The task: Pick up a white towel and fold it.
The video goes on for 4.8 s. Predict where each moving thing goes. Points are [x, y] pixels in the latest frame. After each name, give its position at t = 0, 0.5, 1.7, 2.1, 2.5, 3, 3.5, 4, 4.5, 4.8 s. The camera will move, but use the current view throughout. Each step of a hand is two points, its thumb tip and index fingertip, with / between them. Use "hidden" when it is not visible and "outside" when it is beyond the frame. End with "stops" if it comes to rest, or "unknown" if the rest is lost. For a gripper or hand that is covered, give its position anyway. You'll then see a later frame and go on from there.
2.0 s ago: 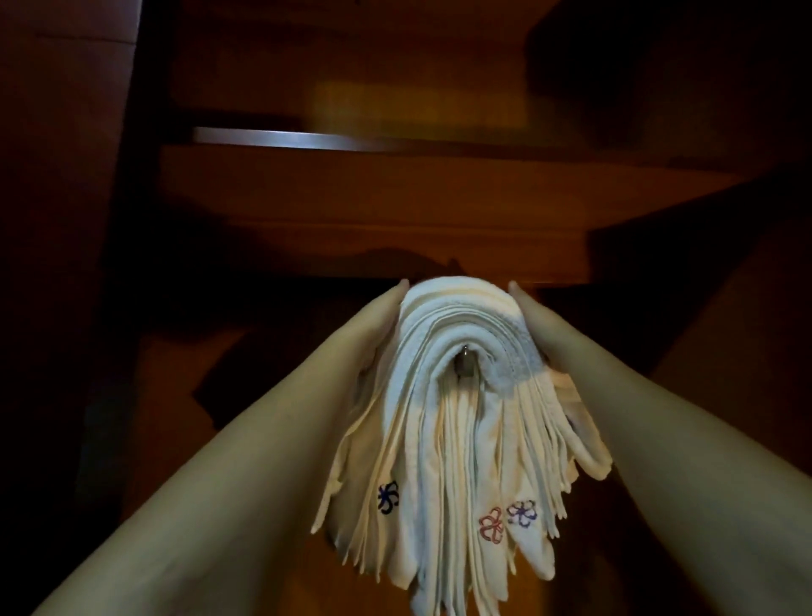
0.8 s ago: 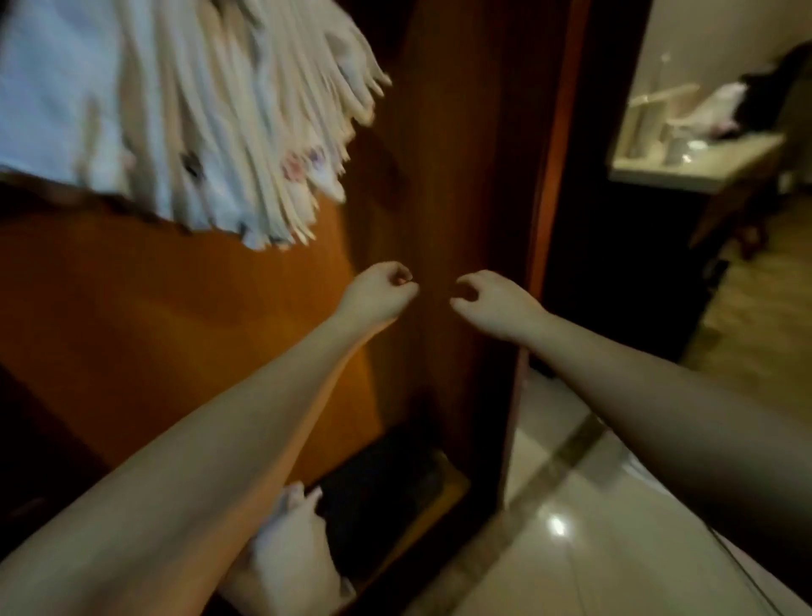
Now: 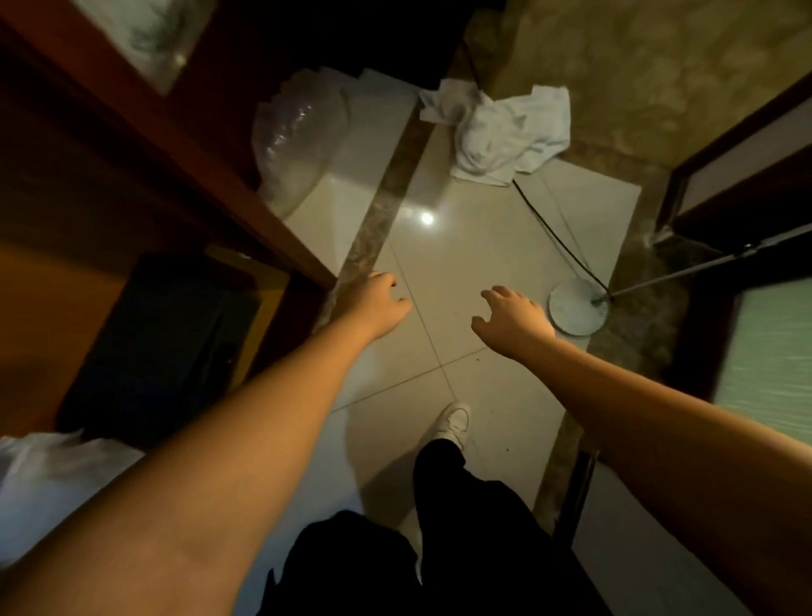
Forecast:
white towel with red flower: [480, 137] [480, 137] [487, 129] [492, 121] [514, 81] [547, 22] [582, 80] [455, 336] outside hidden
left hand: [403, 298]/[391, 282] [485, 191]/[478, 182] [490, 161]/[492, 159] [498, 149]/[497, 147] [521, 87]/[519, 86] outside outside [391, 41]/[366, 111] unknown
right hand: [472, 317]/[483, 291] [527, 206]/[535, 191] [518, 159]/[523, 136] [519, 160]/[520, 162] [526, 116]/[529, 113] [568, 6]/[579, 27] [646, 74]/[639, 75] unknown

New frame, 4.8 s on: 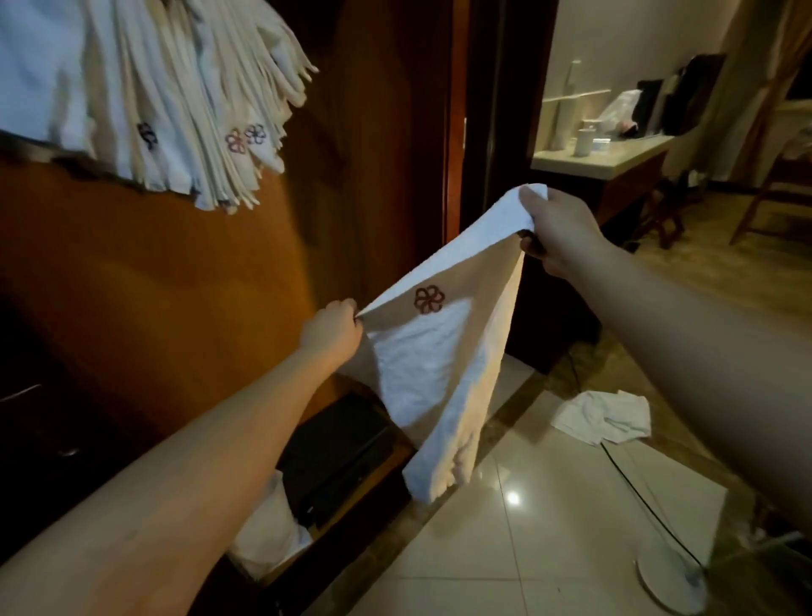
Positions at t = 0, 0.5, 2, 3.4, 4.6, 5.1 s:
white towel with red flower: [444, 343] [433, 355] [457, 420] [498, 442] [543, 413] [525, 398]
left hand: [356, 316]/[356, 318] [290, 255]/[288, 262] [370, 294]/[363, 303] [450, 360]/[441, 343] [473, 371]/[474, 361] [441, 298]/[430, 296]
right hand: [527, 185]/[521, 190] [553, 190]/[554, 201] [533, 262]/[527, 270] [484, 336]/[465, 321] [558, 283]/[540, 291] [570, 260]/[547, 257]

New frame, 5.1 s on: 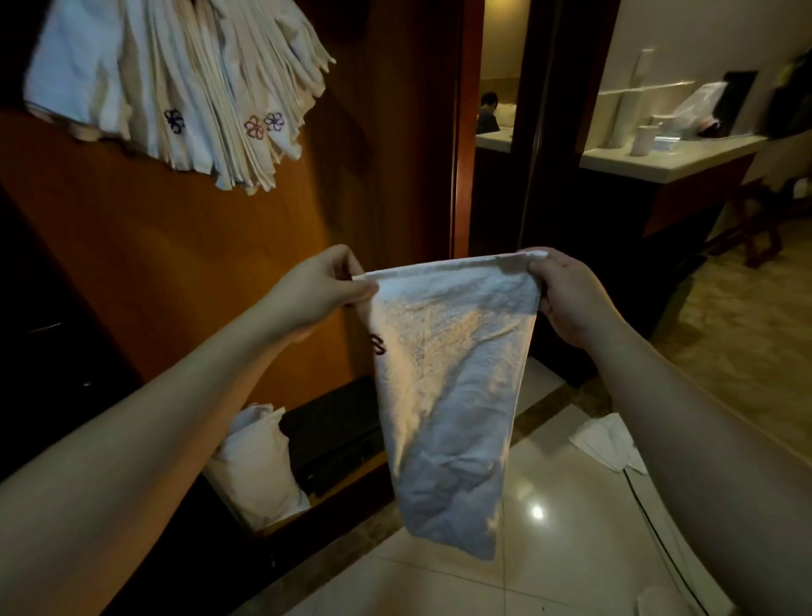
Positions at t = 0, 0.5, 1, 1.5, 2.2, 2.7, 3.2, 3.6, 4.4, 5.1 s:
white towel with red flower: [452, 394] [472, 388] [432, 383] [425, 440] [453, 449] [451, 439] [461, 439] [476, 414] [439, 335] [459, 329]
left hand: [377, 285]/[365, 282] [378, 323]/[386, 312] [359, 242]/[358, 255] [367, 314]/[380, 315] [430, 365]/[437, 345] [462, 360]/[468, 342] [449, 351]/[464, 341] [456, 343]/[453, 328] [429, 210]/[430, 216] [402, 157]/[396, 158]
right hand: [525, 261]/[505, 257] [526, 249]/[505, 248] [517, 241]/[512, 244] [485, 329]/[468, 331] [452, 354]/[425, 360] [464, 380]/[449, 396] [460, 379]/[455, 388] [481, 333]/[464, 308] [447, 376]/[452, 369] [453, 338]/[457, 332]

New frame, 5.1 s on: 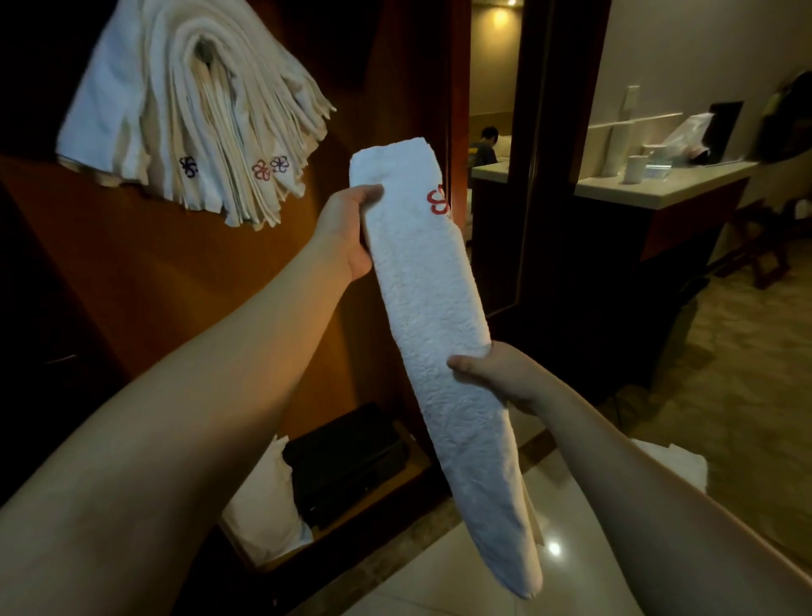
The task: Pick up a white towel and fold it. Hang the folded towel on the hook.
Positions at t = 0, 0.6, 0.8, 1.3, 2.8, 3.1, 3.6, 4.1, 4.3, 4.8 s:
white towel with red flower: [447, 356] [418, 386] [403, 367] [396, 260] [219, 91] [180, 16] outside outside outside outside
left hand: [390, 198]/[384, 198] [371, 281]/[379, 291] [386, 298]/[392, 315] [365, 292]/[427, 308] [130, 86]/[156, 103] outside/[113, 19] outside outside outside/[126, 12] outside/[82, 17]
right hand: [440, 364]/[448, 358] [440, 307]/[415, 316] [439, 256]/[415, 271] [397, 202]/[418, 219] [335, 94]/[329, 110] [296, 21]/[286, 33] outside outside outside/[273, 27] [267, 23]/[282, 21]

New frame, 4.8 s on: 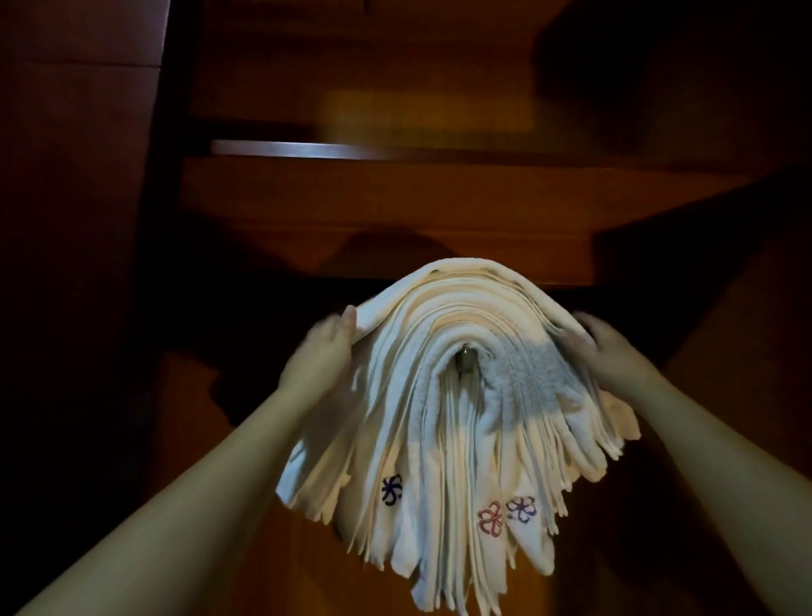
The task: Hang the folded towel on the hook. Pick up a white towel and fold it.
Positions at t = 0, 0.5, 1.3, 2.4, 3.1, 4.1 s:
white towel with red flower: [464, 265] [468, 284] [296, 295] stops
left hand: [354, 313]/[347, 324] [345, 355]/[387, 376] outside unknown
right hand: [551, 330]/[563, 324] [577, 386]/[545, 406] outside unknown

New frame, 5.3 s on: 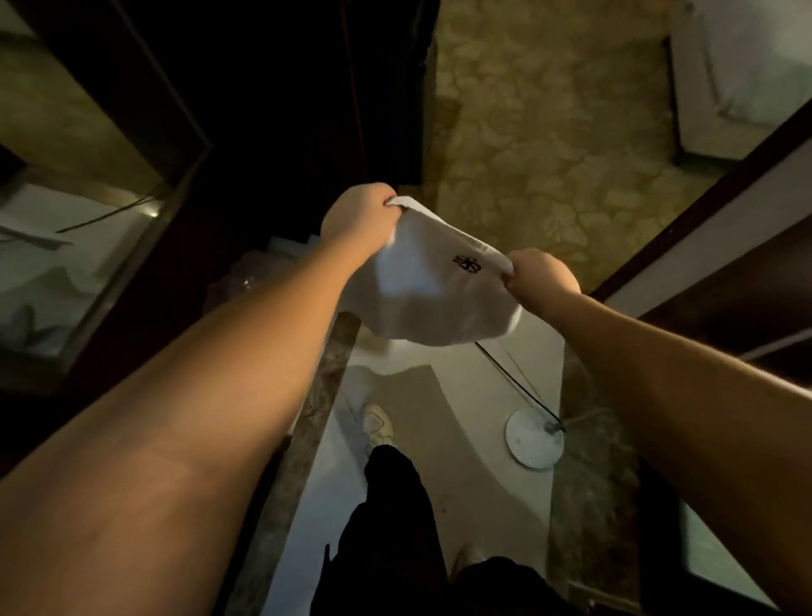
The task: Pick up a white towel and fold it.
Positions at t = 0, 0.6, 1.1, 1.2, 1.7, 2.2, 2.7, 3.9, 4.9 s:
white towel with blue flower: [429, 282] [324, 569] outside outside hidden hidden hidden hidden hidden
left hand: [392, 198]/[393, 213] outside unknown
right hand: [511, 273]/[508, 282] [530, 467]/[520, 456] outside unknown

